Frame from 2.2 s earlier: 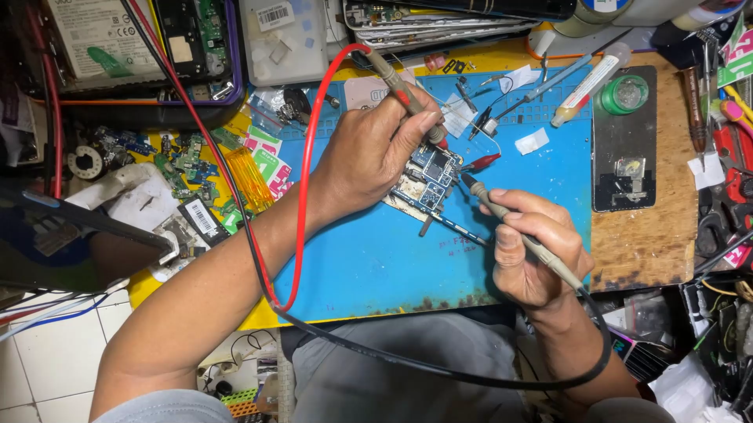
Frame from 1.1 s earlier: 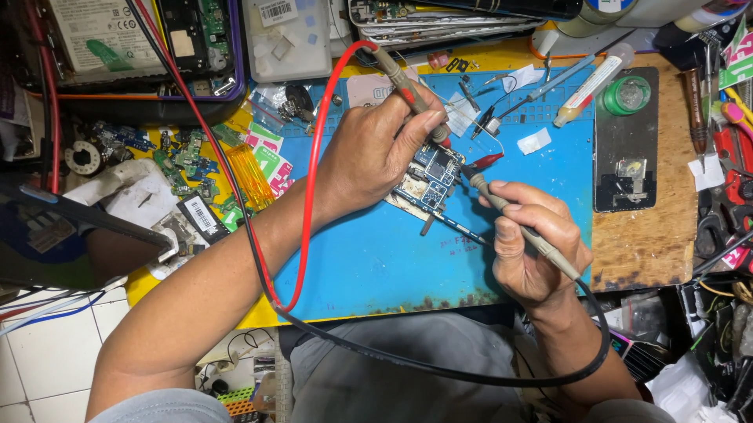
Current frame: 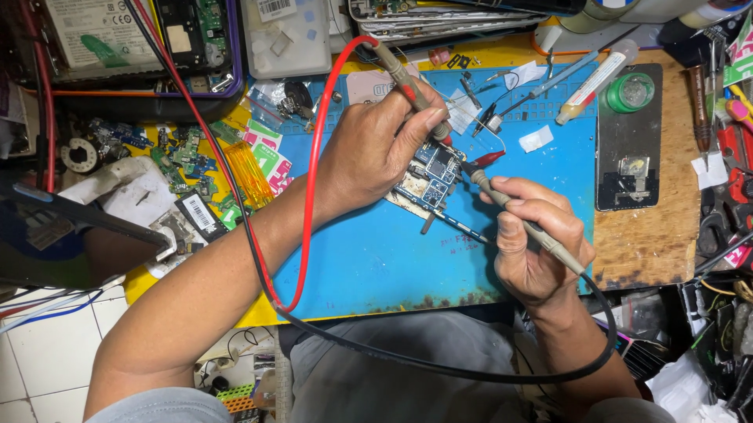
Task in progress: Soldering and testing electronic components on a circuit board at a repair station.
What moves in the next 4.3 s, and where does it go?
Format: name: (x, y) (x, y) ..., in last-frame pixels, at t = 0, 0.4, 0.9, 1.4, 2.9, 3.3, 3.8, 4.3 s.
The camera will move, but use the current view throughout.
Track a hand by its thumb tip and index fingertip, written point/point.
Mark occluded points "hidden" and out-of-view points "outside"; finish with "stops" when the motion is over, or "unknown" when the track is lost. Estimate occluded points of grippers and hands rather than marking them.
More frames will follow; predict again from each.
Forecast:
right hand: (505, 212)/(512, 208) (511, 221)/(517, 218) (506, 219)/(512, 217) (504, 221)/(510, 219) (514, 224)/(529, 213) stops

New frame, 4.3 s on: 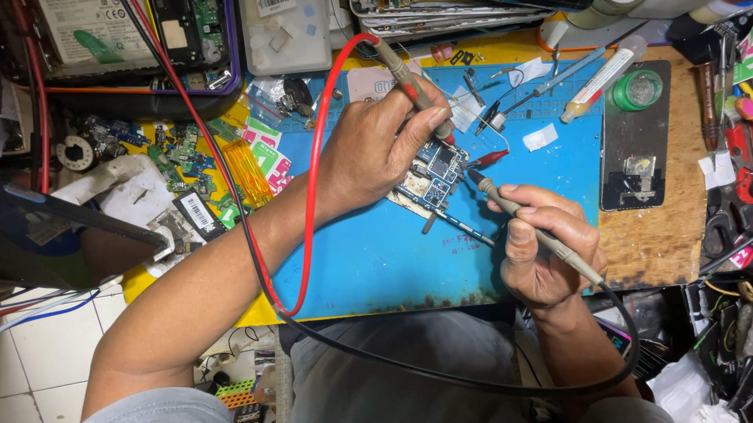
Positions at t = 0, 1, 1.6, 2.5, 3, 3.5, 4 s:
right hand: (522, 224)/(535, 212) (521, 224)/(533, 213) (522, 224)/(534, 213) (520, 233)/(527, 220) (517, 229)/(526, 214) (512, 219)/(519, 204) (514, 229)/(522, 214)

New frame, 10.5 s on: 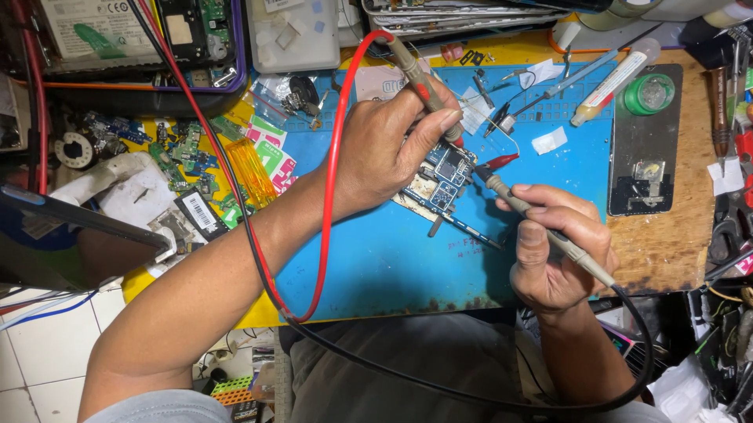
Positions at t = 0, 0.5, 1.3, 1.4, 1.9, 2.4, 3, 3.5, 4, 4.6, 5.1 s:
multimeter probe with black lead: (545, 226) (546, 227) (552, 244) (553, 244) (551, 243) (550, 240) (549, 241) (549, 243) (559, 240) (550, 234) (550, 227)
right hand: (532, 223)/(541, 213) (535, 225)/(544, 215) (542, 243)/(551, 229) (540, 242)/(551, 229) (539, 241)/(551, 228) (540, 239)/(549, 226) (538, 239)/(546, 226) (537, 241)/(545, 228) (550, 239)/(559, 225) (540, 233)/(548, 220) (541, 226)/(548, 215)

